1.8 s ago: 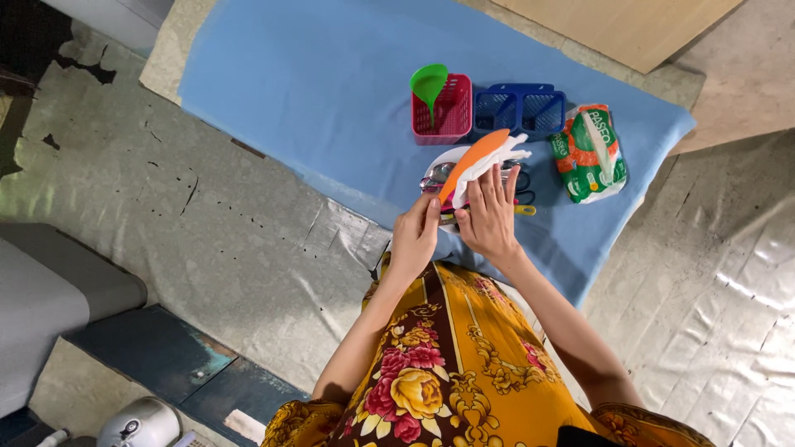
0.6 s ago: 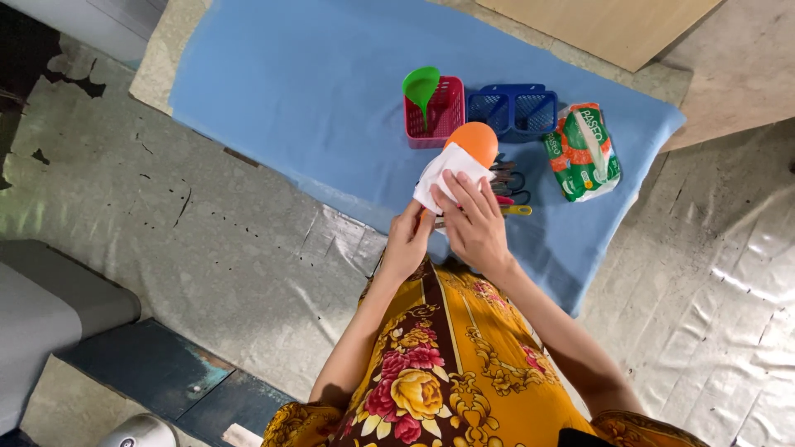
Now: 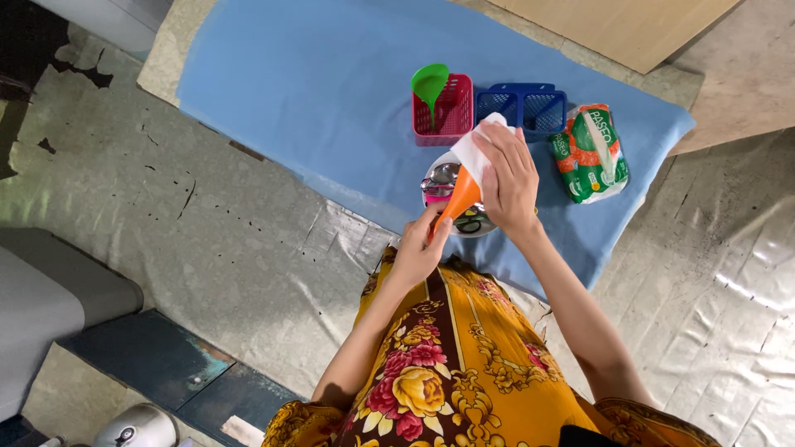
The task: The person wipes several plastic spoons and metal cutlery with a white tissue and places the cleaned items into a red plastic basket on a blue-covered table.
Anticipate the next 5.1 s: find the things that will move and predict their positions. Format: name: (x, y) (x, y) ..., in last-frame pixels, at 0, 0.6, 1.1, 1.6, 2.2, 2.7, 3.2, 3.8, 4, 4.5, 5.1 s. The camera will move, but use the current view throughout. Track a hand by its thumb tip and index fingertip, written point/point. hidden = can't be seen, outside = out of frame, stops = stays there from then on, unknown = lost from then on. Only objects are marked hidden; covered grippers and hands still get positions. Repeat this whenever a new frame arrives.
orange plastic rice spoon: (466, 186) (462, 192) (448, 201) (483, 155) (466, 148) (435, 169) (429, 161) (423, 160) (426, 153) (415, 144) (400, 147)
white tissue: (476, 145) (477, 142) (469, 141) (470, 147) (453, 175) (442, 204) (444, 214) (439, 206) (439, 202) (446, 212) (452, 219)
left hand: (445, 217)/(457, 208) (446, 215)/(458, 207) (441, 214)/(450, 204) (457, 207)/(461, 181) (432, 189)/(432, 178) (416, 155)/(419, 167) (409, 141)/(414, 160) (400, 143)/(409, 160) (404, 137)/(407, 153) (387, 126)/(397, 144) (422, 169)/(427, 161)
right hand: (490, 163)/(472, 132) (480, 171)/(458, 149) (458, 177)/(439, 165) (491, 151)/(496, 125) (471, 165)/(458, 157) (443, 179)/(431, 199) (442, 184)/(436, 217) (436, 181)/(438, 205) (437, 177)/(432, 198) (441, 184)/(448, 224) (452, 204)/(453, 225)

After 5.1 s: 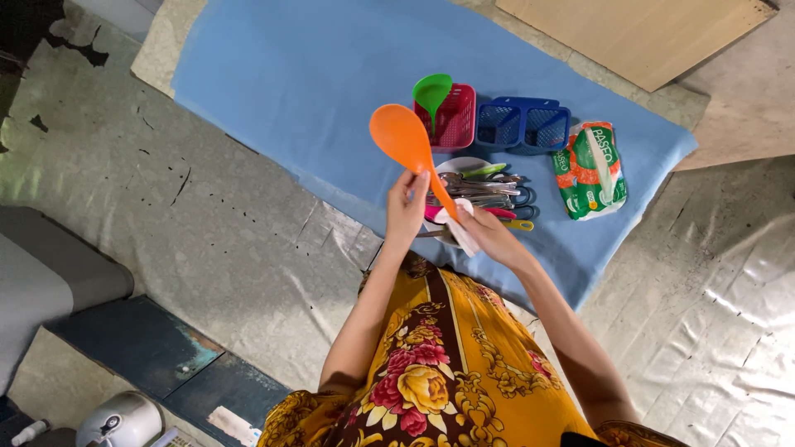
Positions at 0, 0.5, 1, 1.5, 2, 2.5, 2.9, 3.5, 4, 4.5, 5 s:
orange plastic rice spoon: (410, 149) (454, 168) (467, 170) (468, 216) (458, 172) (481, 94) (464, 94) (462, 92) (456, 92) (481, 86) (481, 86)
white tissue: (458, 223) (472, 188) (493, 159) (462, 203) (486, 172) (502, 97) (484, 101) (487, 105) (473, 104) (486, 110) (493, 149)
left hand: (431, 172)/(436, 164) (447, 201)/(454, 205) (446, 203)/(451, 200) (441, 214)/(444, 207) (430, 193)/(429, 192) (456, 122)/(460, 113) (412, 96)/(404, 80) (408, 105)/(414, 97) (412, 110)/(415, 101) (414, 115)/(409, 102) (413, 136)/(415, 130)
right hand: (459, 209)/(458, 230) (483, 173)/(449, 175) (491, 162)/(486, 185) (486, 201)/(463, 197) (490, 163)/(489, 175) (513, 86)/(508, 117) (491, 114)/(489, 102) (489, 111)/(491, 101) (476, 106)/(476, 94) (491, 116)/(492, 110) (507, 153)/(496, 149)

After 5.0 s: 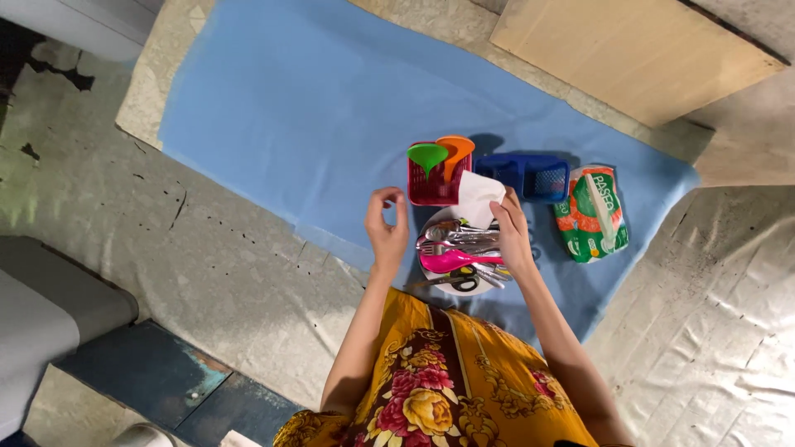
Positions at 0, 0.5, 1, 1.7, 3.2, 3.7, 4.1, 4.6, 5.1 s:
pink plastic rice spoon: (451, 260) (451, 260) (460, 256) (471, 253) (456, 221) (455, 215) (448, 209) (478, 215) (491, 209)
white tissue: (479, 199) (469, 229) (482, 242) (490, 269) (479, 261) (472, 275) (524, 242) (500, 242) (482, 237)
left hand: (401, 195)/(402, 190) (455, 224)/(450, 219) (461, 235)/(458, 232) (455, 265)/(455, 263) (451, 241)/(440, 216) (444, 233)/(440, 212) (430, 224)/(437, 215) (466, 243)/(461, 226) (473, 247)/(471, 243)
right hand: (493, 203)/(482, 198) (478, 229)/(476, 216) (493, 243)/(495, 241) (488, 274)/(485, 260) (470, 257)/(473, 250) (469, 261)/(465, 257) (538, 230)/(532, 235) (539, 215)/(497, 212) (485, 231)/(482, 216)

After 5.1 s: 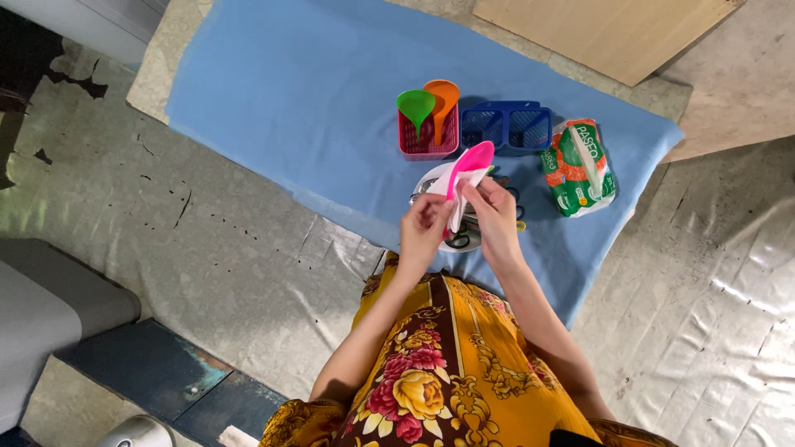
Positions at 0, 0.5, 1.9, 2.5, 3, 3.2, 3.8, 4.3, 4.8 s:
pink plastic rice spoon: (468, 165) (471, 159) (480, 157) (486, 162) (469, 185) (468, 188) (498, 189) (467, 191) (477, 179)
white tissue: (460, 192) (456, 194) (479, 188) (474, 190) (497, 159) (494, 161) (478, 184) (477, 169) (506, 147)
left hand: (452, 204)/(451, 201) (447, 204)/(452, 221) (456, 211)/(461, 230) (458, 209)/(464, 227) (445, 214)/(448, 233) (434, 208)/(433, 228) (429, 211)/(423, 230) (436, 206)/(437, 228) (454, 210)/(459, 228)
right hand: (461, 185)/(460, 172) (456, 182)/(452, 183) (490, 157)/(484, 167) (472, 200)/(466, 190) (496, 168)/(491, 176) (500, 172)/(503, 153) (447, 201)/(448, 200) (495, 171)/(476, 164) (509, 164)/(498, 158)

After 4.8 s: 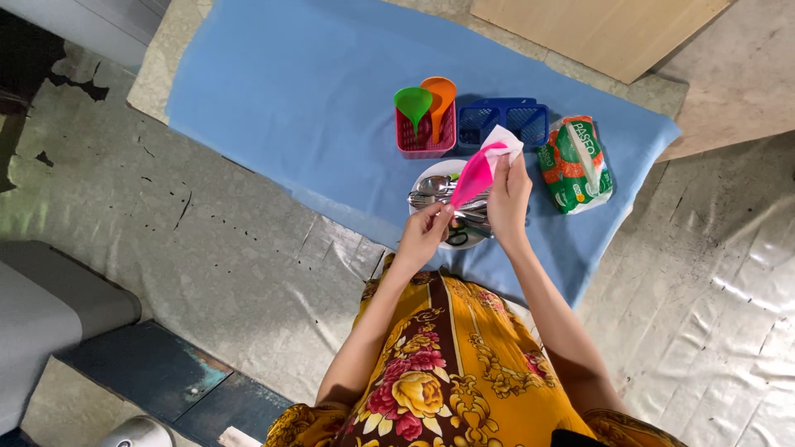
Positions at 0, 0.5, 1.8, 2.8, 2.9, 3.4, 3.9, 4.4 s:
pink plastic rice spoon: (473, 178) (459, 185) (466, 167) (455, 192) (452, 197) (449, 187) stops
white tissue: (502, 145) (488, 152) (459, 211) (479, 155) (473, 162) (480, 154) (483, 152) (488, 157)
left hand: (451, 209)/(456, 227) (446, 204)/(452, 224) (438, 206)/(445, 229) (440, 213)/(448, 235) (441, 212)/(449, 232) (435, 211)/(440, 233) stops
right hand: (505, 162)/(493, 156) (470, 165)/(471, 168) (446, 214)/(455, 208) (466, 154)/(464, 154) (461, 162)/(462, 161) (469, 153)/(466, 155) (471, 151)/(469, 152) (482, 154)/(479, 157)

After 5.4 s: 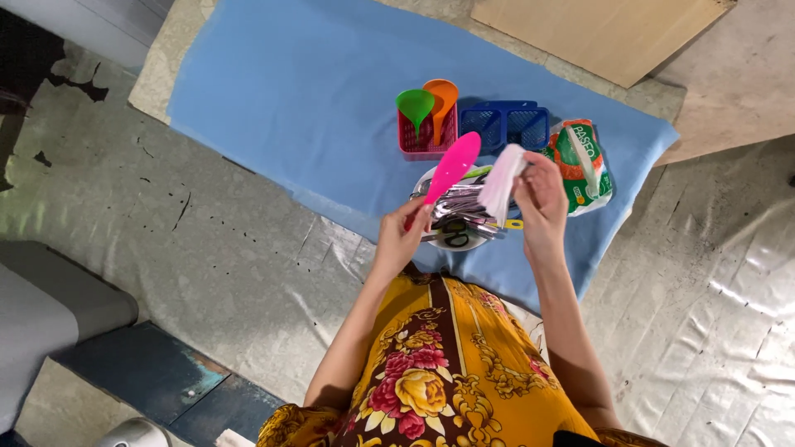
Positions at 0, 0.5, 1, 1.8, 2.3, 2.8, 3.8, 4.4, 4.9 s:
pink plastic rice spoon: (451, 168) (483, 166) (481, 163) (474, 164) (467, 194) (476, 167) (440, 161) (418, 153) (435, 161)
white tissue: (501, 181) (458, 185) (476, 171) (460, 181) (472, 146) (460, 165) (432, 215) (429, 246) (428, 226)
left hand: (426, 208)/(435, 202) (432, 215)/(443, 223) (436, 212)/(451, 204) (433, 214)/(445, 210) (442, 222)/(453, 217) (451, 207)/(457, 190) (413, 175)/(428, 172) (422, 161)/(434, 168) (434, 174)/(443, 181)
right hand: (516, 180)/(523, 156) (438, 219)/(434, 206) (452, 232)/(444, 183) (443, 241)/(430, 194) (491, 168)/(460, 160) (517, 175)/(477, 148) (441, 211)/(437, 215) (426, 245)/(434, 252) (434, 220)/(435, 228)

